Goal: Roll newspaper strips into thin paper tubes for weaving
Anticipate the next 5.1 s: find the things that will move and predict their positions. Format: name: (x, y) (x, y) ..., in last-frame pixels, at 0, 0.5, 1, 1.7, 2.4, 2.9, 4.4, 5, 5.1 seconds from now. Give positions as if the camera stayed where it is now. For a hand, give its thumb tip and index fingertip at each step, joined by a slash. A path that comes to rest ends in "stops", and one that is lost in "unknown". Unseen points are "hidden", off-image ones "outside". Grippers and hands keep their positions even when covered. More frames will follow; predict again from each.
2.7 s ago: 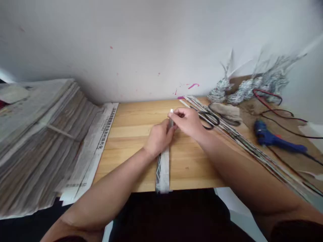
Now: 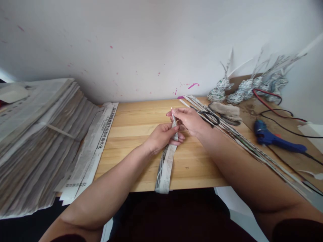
left hand: (181, 126)/(183, 131) (182, 132)/(185, 131) (174, 121)/(178, 124) (173, 121)/(171, 120) (171, 119)/(172, 120) (171, 117)/(170, 121) (174, 122)/(174, 123) stops
right hand: (170, 109)/(168, 115) (169, 111)/(173, 116) (167, 115)/(169, 117) (174, 112)/(171, 116) (213, 101)/(223, 101) (170, 116)/(167, 118) (167, 113)/(170, 118) stops

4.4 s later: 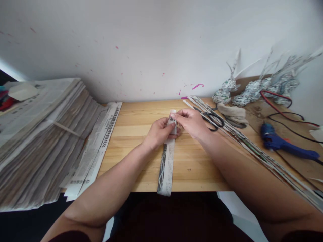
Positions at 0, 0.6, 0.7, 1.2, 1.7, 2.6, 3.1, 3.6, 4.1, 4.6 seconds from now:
left hand: (177, 123)/(177, 124) (179, 122)/(179, 122) (179, 123)/(179, 123) (178, 123)/(177, 124) (179, 122)/(179, 126) (180, 124)/(181, 127) (182, 124)/(184, 129) (184, 125)/(185, 130) (187, 129)/(187, 132) (187, 132)/(188, 131)
right hand: (170, 114)/(174, 119) (169, 115)/(176, 119) (169, 115)/(176, 119) (168, 118)/(171, 120) (170, 117)/(171, 120) (168, 119)/(174, 121) (169, 116)/(176, 120) (171, 115)/(174, 118) (173, 111)/(180, 114) (174, 110)/(180, 114)

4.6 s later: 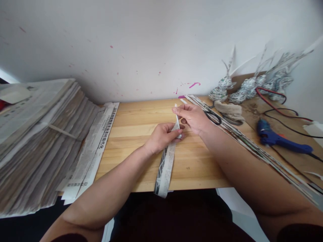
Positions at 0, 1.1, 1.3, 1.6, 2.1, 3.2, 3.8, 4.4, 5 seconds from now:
left hand: (185, 130)/(186, 129) (186, 132)/(187, 134) stops
right hand: (171, 109)/(177, 112) (175, 110)/(173, 115) (172, 108)/(176, 113) (177, 104)/(174, 112) (175, 102)/(181, 112) (176, 107)/(176, 114) stops

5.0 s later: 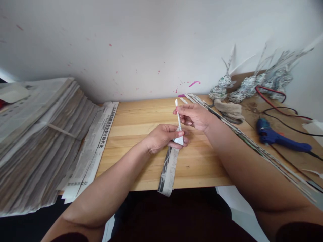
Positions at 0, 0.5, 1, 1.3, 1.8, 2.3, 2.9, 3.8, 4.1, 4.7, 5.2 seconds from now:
long newspaper strip: (172, 155) (168, 153) (167, 133) (145, 100) (161, 107) (146, 112) (142, 110) (142, 108) (143, 107) (145, 108) (147, 107)
left hand: (186, 133)/(187, 134) (181, 127)/(183, 129) (175, 132)/(176, 129) (124, 96)/(118, 96) (155, 112)/(163, 106) (176, 106)/(177, 109) (163, 105)/(163, 108) (155, 101)/(156, 103) (155, 102)/(156, 103) (157, 105)/(158, 104) (158, 106)/(158, 104)
right hand: (174, 108)/(175, 113) (171, 122)/(175, 124) (198, 91)/(203, 96) (197, 91)/(201, 96) (185, 97)/(186, 101) (175, 102)/(180, 107) (174, 103)/(177, 103) (171, 112)/(172, 118) (170, 116)/(170, 121) stops

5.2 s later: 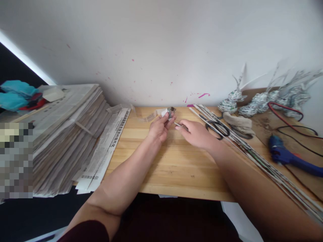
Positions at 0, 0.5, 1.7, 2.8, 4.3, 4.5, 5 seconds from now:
left hand: (168, 114)/(169, 112) (169, 114)/(170, 113) (162, 112)/(162, 110) (165, 114)/(166, 112) (170, 116)/(171, 115) stops
right hand: (178, 127)/(178, 129) (180, 127)/(179, 133) (181, 123)/(180, 131) (186, 117)/(189, 119) (179, 126)/(180, 128) (181, 125)/(181, 131) (180, 127)/(181, 132)

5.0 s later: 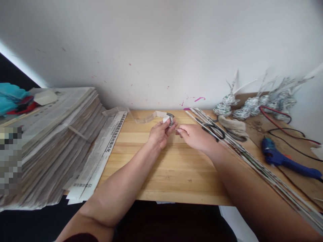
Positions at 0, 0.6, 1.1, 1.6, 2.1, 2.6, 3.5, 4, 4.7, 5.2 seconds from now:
long newspaper strip: (159, 114) (160, 114) (159, 113) (159, 114) (160, 114) (162, 112) (164, 113) stops

